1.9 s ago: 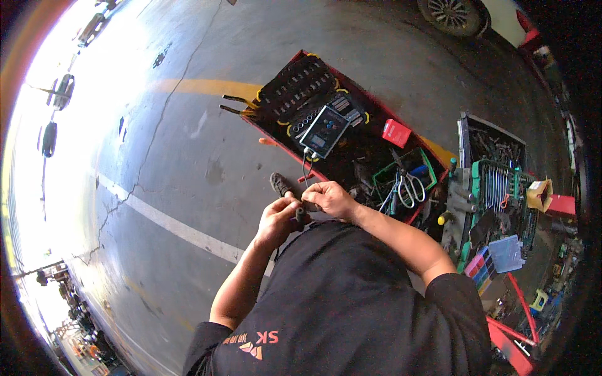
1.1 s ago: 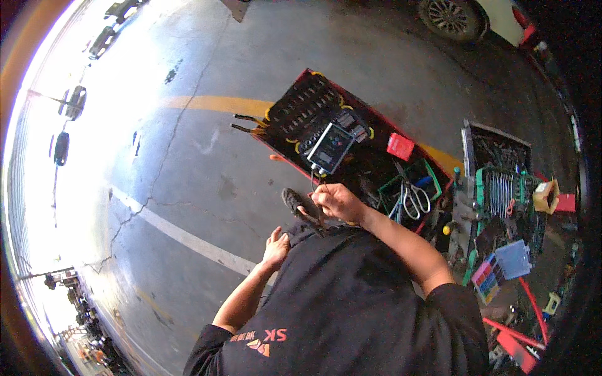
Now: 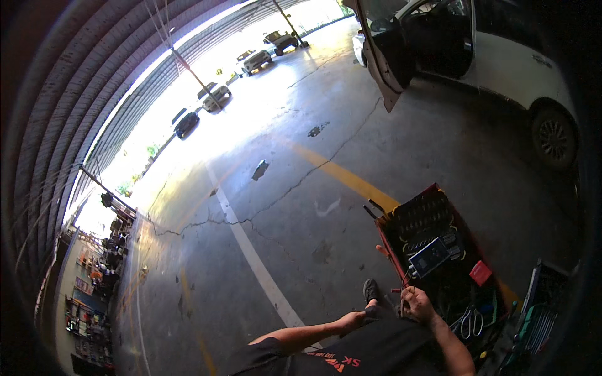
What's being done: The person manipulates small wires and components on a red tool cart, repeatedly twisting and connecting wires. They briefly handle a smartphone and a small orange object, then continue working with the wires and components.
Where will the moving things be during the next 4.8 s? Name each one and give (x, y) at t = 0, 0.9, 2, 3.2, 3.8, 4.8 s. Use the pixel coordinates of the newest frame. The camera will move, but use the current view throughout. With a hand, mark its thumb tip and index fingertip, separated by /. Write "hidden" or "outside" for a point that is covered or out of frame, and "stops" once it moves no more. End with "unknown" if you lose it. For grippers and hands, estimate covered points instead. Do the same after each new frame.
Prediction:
thin cable with black plug: (404, 301) (399, 303) (397, 291) (395, 297) stops
small dark lighter: hidden hidden (339, 313) (385, 283) (383, 288) (386, 288)
left hand: (366, 327)/(372, 321) (358, 324)/(362, 325) (337, 304)/(339, 302) (383, 288)/(388, 281) (389, 283)/(394, 289) (391, 287)/(393, 289)
right hand: (405, 292)/(404, 298) (398, 300)/(394, 301) (401, 296)/(397, 292) (401, 301)/(394, 298) stops

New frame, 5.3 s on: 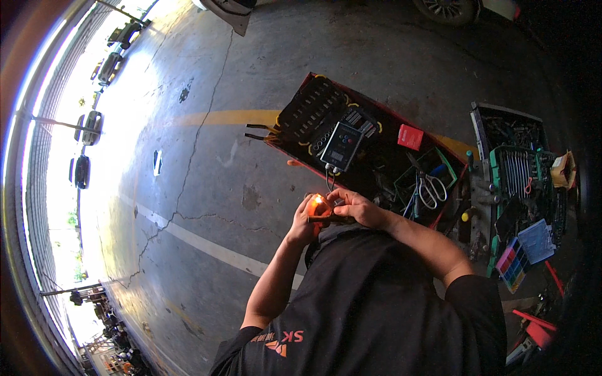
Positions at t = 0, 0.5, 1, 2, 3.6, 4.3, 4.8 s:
thin cable with black plug: (331, 208) (332, 207) (331, 208) (330, 207) (335, 202) (354, 198) (323, 176)
small dark lighter: (311, 203) (311, 203) (311, 203) (303, 206) (252, 230) hidden hidden
left hand: (318, 202)/(322, 202) (318, 202)/(323, 202) (318, 203)/(322, 202) (316, 205)/(311, 199) (257, 227)/(260, 234) (325, 136)/(315, 125) (317, 165)/(330, 160)
right hand: (336, 209)/(326, 202) (336, 209)/(327, 202) (336, 210)/(327, 203) (338, 208)/(327, 201) (343, 199)/(335, 196) (362, 194)/(356, 188) (332, 173)/(323, 164)

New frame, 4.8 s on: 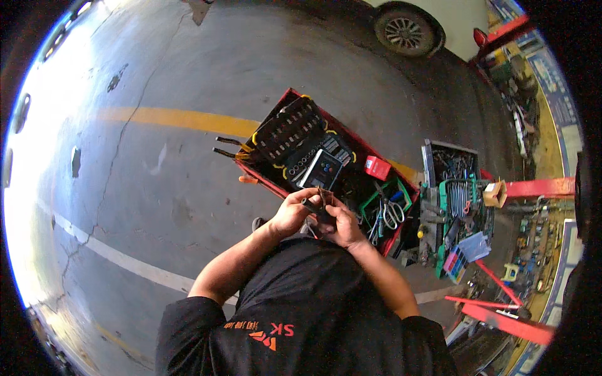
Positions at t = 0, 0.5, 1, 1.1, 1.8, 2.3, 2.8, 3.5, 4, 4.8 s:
thin cable with black plug: (319, 209) (298, 214) (309, 212) (312, 215) (316, 220) (315, 219) (313, 222) (316, 225) stops
left hand: (315, 197)/(324, 192) (303, 199)/(312, 202) (306, 208)/(309, 201) (310, 211)/(310, 200) (312, 212)/(312, 208) (312, 217)/(311, 209) (310, 218)/(308, 217) (314, 229)/(311, 216) stops
right hand: (330, 206)/(318, 196) (332, 201)/(326, 194) (317, 209)/(317, 205) (318, 210)/(318, 206) (322, 218)/(317, 214) (318, 218)/(316, 216) (318, 225)/(324, 225) stops

